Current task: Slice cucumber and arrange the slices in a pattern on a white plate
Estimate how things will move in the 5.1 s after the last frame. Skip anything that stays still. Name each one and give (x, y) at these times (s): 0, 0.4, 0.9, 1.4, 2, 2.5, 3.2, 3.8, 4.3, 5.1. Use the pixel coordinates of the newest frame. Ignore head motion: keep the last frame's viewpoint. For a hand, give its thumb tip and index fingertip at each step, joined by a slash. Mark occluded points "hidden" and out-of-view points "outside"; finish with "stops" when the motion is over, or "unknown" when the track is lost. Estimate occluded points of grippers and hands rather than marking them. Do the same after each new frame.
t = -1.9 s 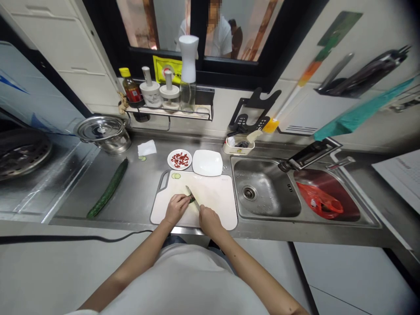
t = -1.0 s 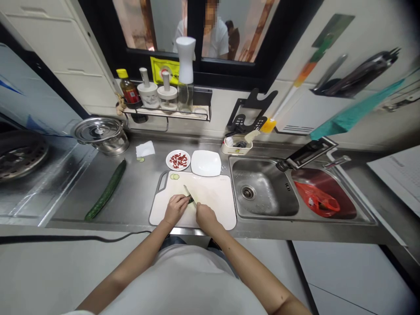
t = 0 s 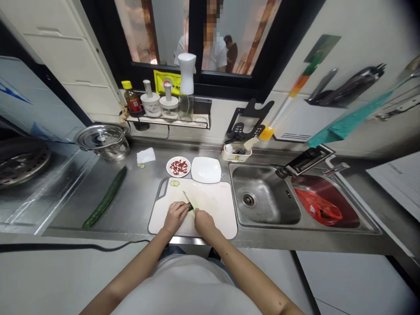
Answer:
kitchen knife with black handle: (190, 203) (190, 203) (188, 200) (188, 201) (190, 204) (190, 204) (189, 202) (189, 203) (194, 210) (201, 216)
right hand: (199, 216)/(196, 214) (199, 216)/(196, 215) (197, 213)/(193, 211) (198, 214)/(194, 212) (200, 219)/(196, 217) (200, 219)/(196, 217) (199, 216)/(195, 214) (200, 219)/(196, 216) (205, 228)/(200, 224) (211, 229)/(208, 227)

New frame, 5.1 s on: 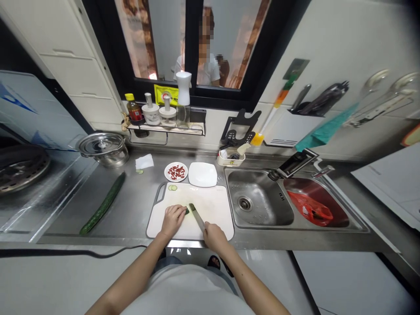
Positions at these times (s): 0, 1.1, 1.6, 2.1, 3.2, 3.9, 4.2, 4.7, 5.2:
kitchen knife with black handle: (198, 218) (208, 211) (208, 213) (205, 212) (205, 212) (201, 199) (193, 204) (189, 206) (189, 208)
thin cucumber slice: hidden (199, 205) (198, 207) (177, 189) stops
left hand: (184, 211)/(187, 208) (192, 203)/(192, 200) (197, 204)/(197, 204) (175, 190)/(175, 188) (174, 190)/(174, 188) (177, 206)/(179, 205) (183, 210)/(186, 208) stops
right hand: (208, 230)/(205, 229) (211, 212)/(206, 205) (211, 213)/(205, 206) (216, 216)/(210, 208) (216, 216)/(210, 208) (205, 210)/(202, 213) (200, 215)/(200, 217) (198, 217)/(196, 218) (199, 220)/(197, 219)

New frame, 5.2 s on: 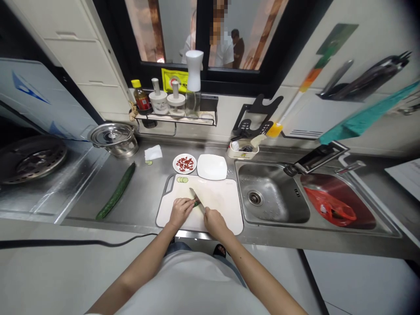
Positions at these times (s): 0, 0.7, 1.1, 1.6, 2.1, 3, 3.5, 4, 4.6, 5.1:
right hand: (208, 214)/(206, 213) (211, 220)/(207, 218) (208, 215)/(204, 214) (208, 218)/(205, 216) (204, 211)/(201, 209) (203, 211)/(200, 209) (206, 215)/(202, 214) (204, 211)/(200, 210) (210, 222)/(206, 221) (205, 213)/(201, 211)

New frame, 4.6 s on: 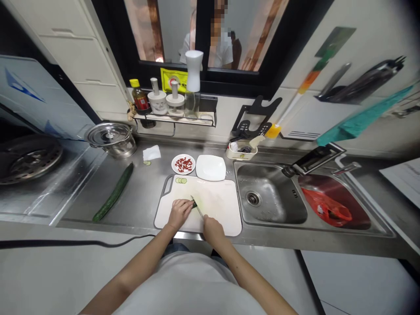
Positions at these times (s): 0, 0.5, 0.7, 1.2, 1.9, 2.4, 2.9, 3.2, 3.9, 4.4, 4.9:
kitchen knife with black handle: (198, 207) (194, 200) (194, 199) (196, 203) (195, 201) (198, 205) (205, 209) (208, 204) (213, 210) (210, 212) (227, 201)
thin cucumber slice: hidden hidden hidden hidden hidden hidden hidden hidden (203, 201) (194, 191) (186, 186)
left hand: (191, 205)/(194, 203) (192, 206)/(194, 203) (192, 206)/(194, 203) (191, 206)/(194, 203) (191, 206)/(195, 203) (191, 206)/(194, 203) (191, 204)/(192, 201) (185, 201)/(186, 197) (204, 202)/(203, 199) (193, 189)/(191, 190) (186, 186)/(184, 184)
right hand: (209, 223)/(205, 222) (204, 214)/(200, 212) (203, 213)/(199, 211) (206, 218)/(202, 217) (204, 215)/(200, 213) (208, 222)/(204, 219) (215, 222)/(212, 221) (222, 215)/(217, 212) (219, 212)/(215, 205) (223, 217)/(218, 211) (231, 212)/(227, 213)

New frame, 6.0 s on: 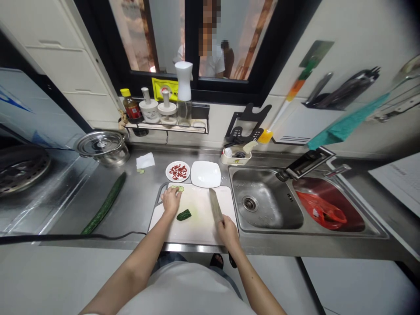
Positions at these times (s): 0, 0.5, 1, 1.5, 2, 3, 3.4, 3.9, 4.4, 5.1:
kitchen knife with black handle: (216, 207) (213, 208) (204, 208) (194, 211) (191, 211) (195, 219) (193, 215) (190, 210) (190, 210) (192, 214)
left hand: (180, 191)/(179, 188) (180, 197)/(179, 195) (180, 210)/(181, 208) (185, 215)/(187, 211) stops
right hand: (222, 220)/(217, 220) (219, 221)/(214, 219) (209, 221)/(206, 221) (203, 225)/(201, 225) (202, 226)/(199, 225) (206, 237)/(203, 234) (204, 231)/(200, 229) (201, 227)/(197, 224) (200, 224)/(195, 222) (201, 230)/(197, 228)

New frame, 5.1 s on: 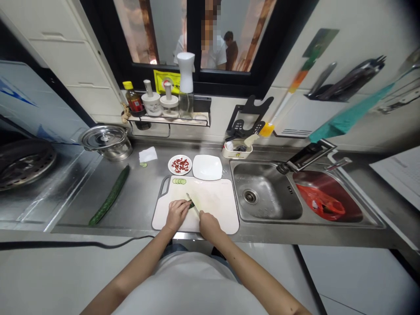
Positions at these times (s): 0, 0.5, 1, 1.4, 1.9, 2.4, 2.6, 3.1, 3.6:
kitchen knife with black handle: (194, 205) (191, 200) (189, 197) (191, 202) (189, 197) (195, 206) (196, 207) (189, 197) (191, 199)
right hand: (204, 220)/(200, 218) (201, 215)/(196, 212) (199, 214)/(195, 210) (202, 218)/(197, 215) (197, 211)/(194, 208) (205, 222)/(201, 220) (206, 224)/(202, 221) (198, 211)/(195, 209) (200, 213)/(196, 210)

